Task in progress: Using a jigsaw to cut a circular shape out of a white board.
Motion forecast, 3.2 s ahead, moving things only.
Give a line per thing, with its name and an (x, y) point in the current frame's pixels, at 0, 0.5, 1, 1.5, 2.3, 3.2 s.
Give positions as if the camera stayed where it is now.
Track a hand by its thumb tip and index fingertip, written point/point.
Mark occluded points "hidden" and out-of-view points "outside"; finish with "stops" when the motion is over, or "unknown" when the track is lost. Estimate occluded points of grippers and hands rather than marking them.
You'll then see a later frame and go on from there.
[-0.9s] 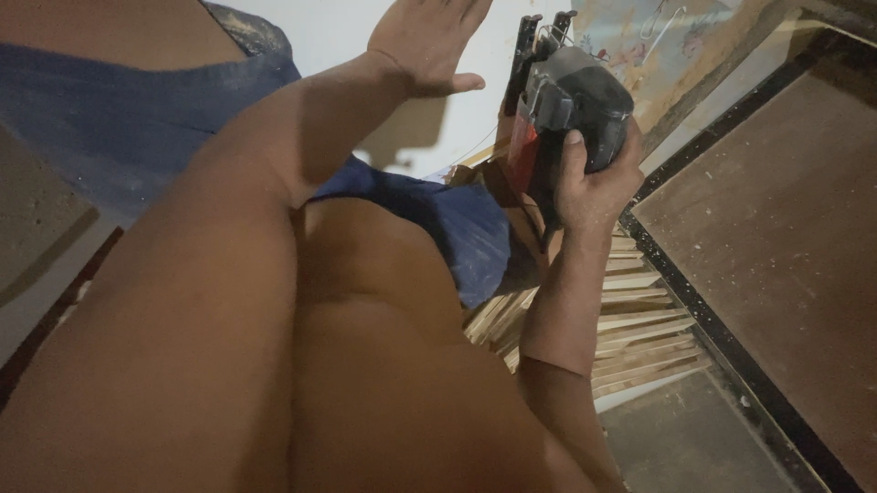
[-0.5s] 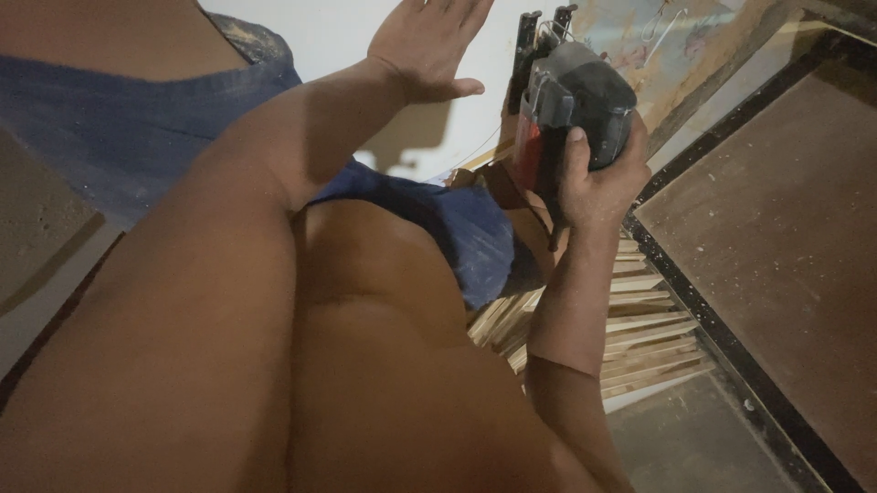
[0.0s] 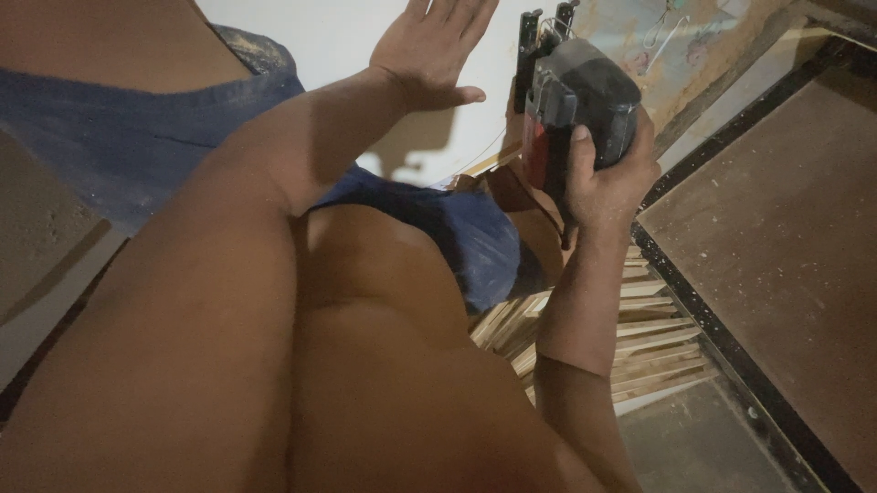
black and red jigsaw: (571, 103) (574, 94) (578, 83) (581, 75) (586, 60) (586, 44)
right hand: (586, 131)/(625, 101) (589, 121)/(629, 85) (593, 110)/(631, 74) (594, 102)/(635, 63) (596, 90)/(635, 47) (595, 70)/(638, 24)

